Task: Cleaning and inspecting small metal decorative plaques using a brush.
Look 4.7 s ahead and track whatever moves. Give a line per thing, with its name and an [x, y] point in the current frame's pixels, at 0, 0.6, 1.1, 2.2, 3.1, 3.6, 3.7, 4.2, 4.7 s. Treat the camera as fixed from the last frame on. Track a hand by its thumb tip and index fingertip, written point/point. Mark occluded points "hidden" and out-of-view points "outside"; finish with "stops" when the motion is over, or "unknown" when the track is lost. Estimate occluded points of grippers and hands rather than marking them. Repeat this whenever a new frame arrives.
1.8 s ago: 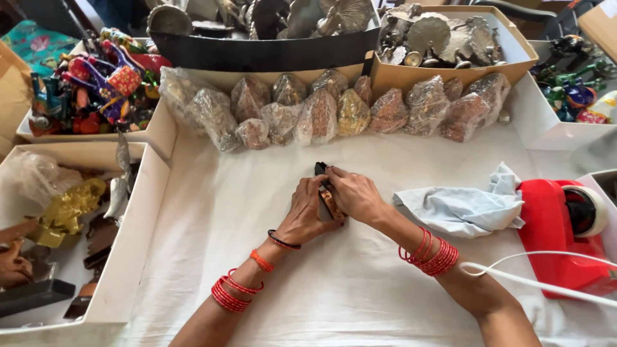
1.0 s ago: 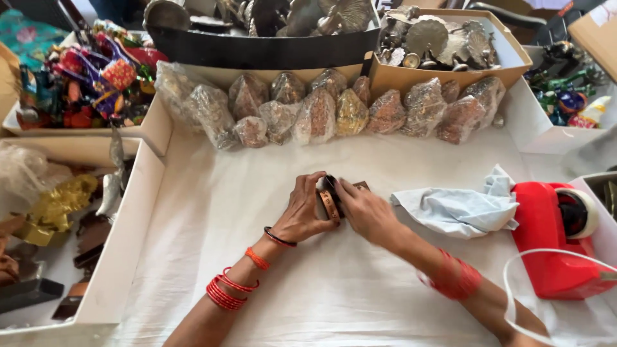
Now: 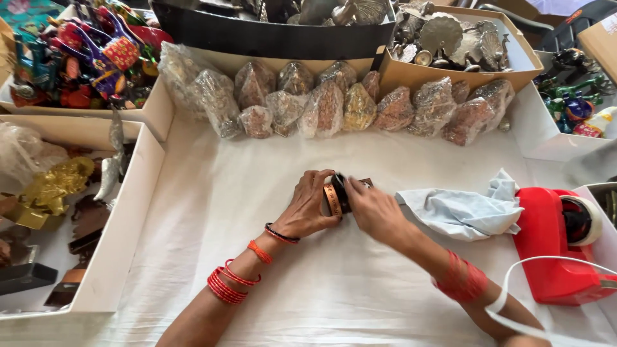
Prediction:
black scrubbing brush: [341, 190] [353, 199] [358, 200] [336, 162] [359, 196] [358, 166] [360, 172] [353, 161] [365, 200]
left hand: [335, 218]/[332, 172] [337, 216]/[331, 175] [338, 213]/[331, 175] [340, 221]/[331, 179] [338, 225]/[328, 180] stops
right hand: [356, 203]/[349, 176] [372, 221]/[358, 192] [376, 224]/[366, 197] [349, 179]/[343, 159] [379, 216]/[367, 190] [368, 180]/[365, 160] [372, 187]/[368, 166] [361, 173]/[359, 154] [378, 222]/[372, 196]

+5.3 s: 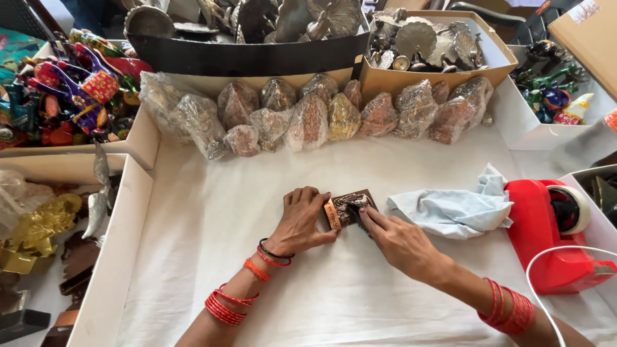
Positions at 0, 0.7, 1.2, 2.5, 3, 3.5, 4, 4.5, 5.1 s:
small copper relief plaque: [349, 209] [350, 203] [355, 206] [324, 197] [323, 197] [336, 195] [341, 195] [322, 198] [323, 197]
black scrubbing brush: [359, 216] [353, 222] [374, 183] [327, 175] [330, 179] [337, 194] [344, 205] [322, 174] [318, 170]
left hand: [333, 234]/[326, 195] [335, 230]/[317, 178] [339, 231]/[334, 193] [331, 220]/[307, 168] [328, 217]/[306, 170] stops
right hand: [376, 236]/[365, 210] [376, 241]/[363, 215] [380, 185]/[373, 171] [335, 189]/[329, 167] [336, 193]/[328, 171] [346, 214]/[338, 191] [350, 224]/[341, 201] [331, 191]/[322, 170] [326, 181]/[317, 165]

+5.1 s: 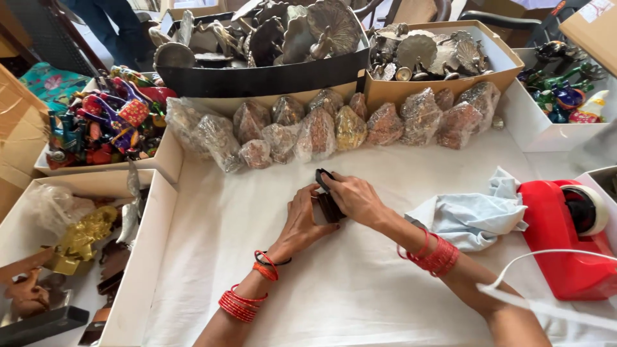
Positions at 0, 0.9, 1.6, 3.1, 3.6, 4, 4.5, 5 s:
small copper relief plaque: [330, 206] [344, 209] [345, 206] [335, 200] stops
black scrubbing brush: [324, 180] [373, 215] [359, 209] [326, 193] [325, 202] [325, 202] [322, 202] [321, 198]
left hand: [337, 228]/[316, 184] [336, 231]/[321, 188] [337, 229]/[318, 183] [337, 227]/[316, 180] [336, 226]/[309, 179] [335, 227]/[309, 179] [336, 224]/[307, 180] [336, 223]/[305, 175]
right hand: [332, 191]/[324, 176] [384, 231]/[375, 210] [369, 231]/[359, 210] [335, 208]/[327, 189] [344, 212]/[326, 195] [347, 205]/[326, 196] [341, 213]/[322, 191] [339, 209]/[324, 187]

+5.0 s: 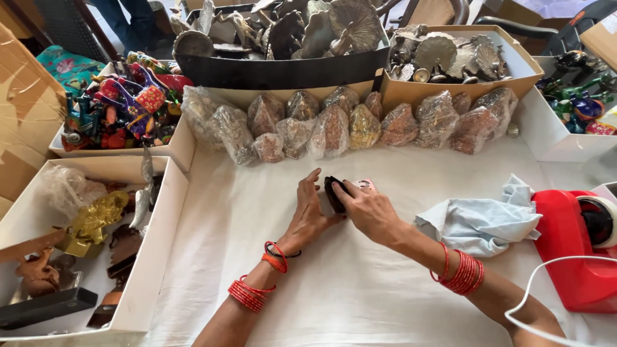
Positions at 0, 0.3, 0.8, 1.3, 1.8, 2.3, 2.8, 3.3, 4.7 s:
small copper relief plaque: [347, 196] [354, 191] [352, 193] [353, 193] [336, 197] [335, 197] [341, 197] [360, 197] [361, 202]
black scrubbing brush: [335, 193] [345, 201] [339, 199] [348, 206] [340, 175] [334, 172] [345, 185] [362, 206] [370, 204]
left hand: [349, 219]/[320, 169] [347, 220]/[322, 168] [347, 219]/[316, 164] [346, 218]/[321, 168] [347, 218]/[321, 171] [346, 217]/[323, 170] [348, 218]/[326, 172] [351, 220]/[331, 174] [352, 227]/[336, 177]
right hand: [353, 205]/[339, 182] [357, 216]/[342, 197] [351, 221]/[339, 200] [355, 224]/[346, 204] [344, 190]/[340, 174] [339, 184]/[335, 170] [350, 199]/[347, 181] [367, 227]/[361, 206] [378, 225]/[372, 205]

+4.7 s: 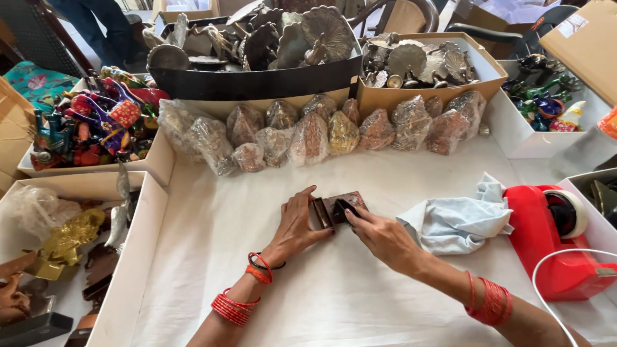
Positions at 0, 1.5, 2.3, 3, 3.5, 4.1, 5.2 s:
small copper relief plaque: [339, 208] [332, 212] [337, 209] [336, 207] [334, 208] [339, 210] [320, 210]
black scrubbing brush: [347, 210] [345, 199] [350, 185] [346, 181] [348, 208] [345, 223] [315, 186]
right hand: [356, 230]/[349, 211] [353, 215]/[347, 198] [357, 195]/[352, 180] [354, 189]/[350, 176] [355, 228]/[347, 210] [353, 241]/[345, 220] [320, 198]/[314, 183]

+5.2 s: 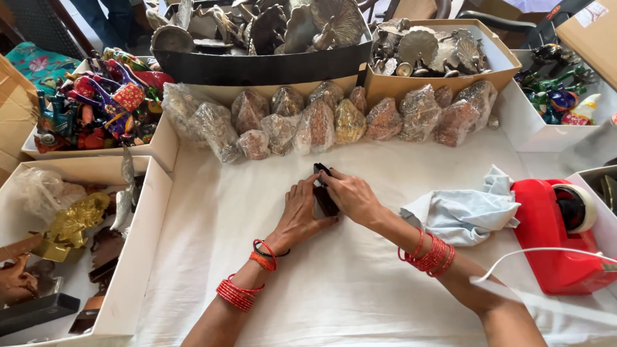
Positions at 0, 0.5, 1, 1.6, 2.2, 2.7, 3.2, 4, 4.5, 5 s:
small copper relief plaque: [327, 200] [344, 198] [348, 193] [344, 189] [345, 190] [352, 196] [349, 195] [346, 197] stops
black scrubbing brush: [323, 175] [338, 196] [385, 187] [398, 184] [396, 187] [354, 207] [343, 203] [337, 204] [336, 216] [314, 182]
left hand: [336, 220]/[317, 174] [338, 223]/[321, 173] [335, 212]/[318, 176] [325, 191]/[309, 186] [329, 214]/[320, 166] [344, 224]/[324, 173] [342, 224]/[321, 174] [326, 212]/[317, 169] [308, 185]/[305, 167] [299, 182]/[301, 167]
right hand: [328, 188]/[322, 172] [344, 215]/[336, 196] [391, 195]/[389, 175] [407, 186]/[402, 173] [403, 190]/[399, 175] [357, 216]/[354, 193] [351, 210]/[346, 191] [357, 225]/[342, 201] [357, 239]/[338, 217] [323, 198]/[314, 180]

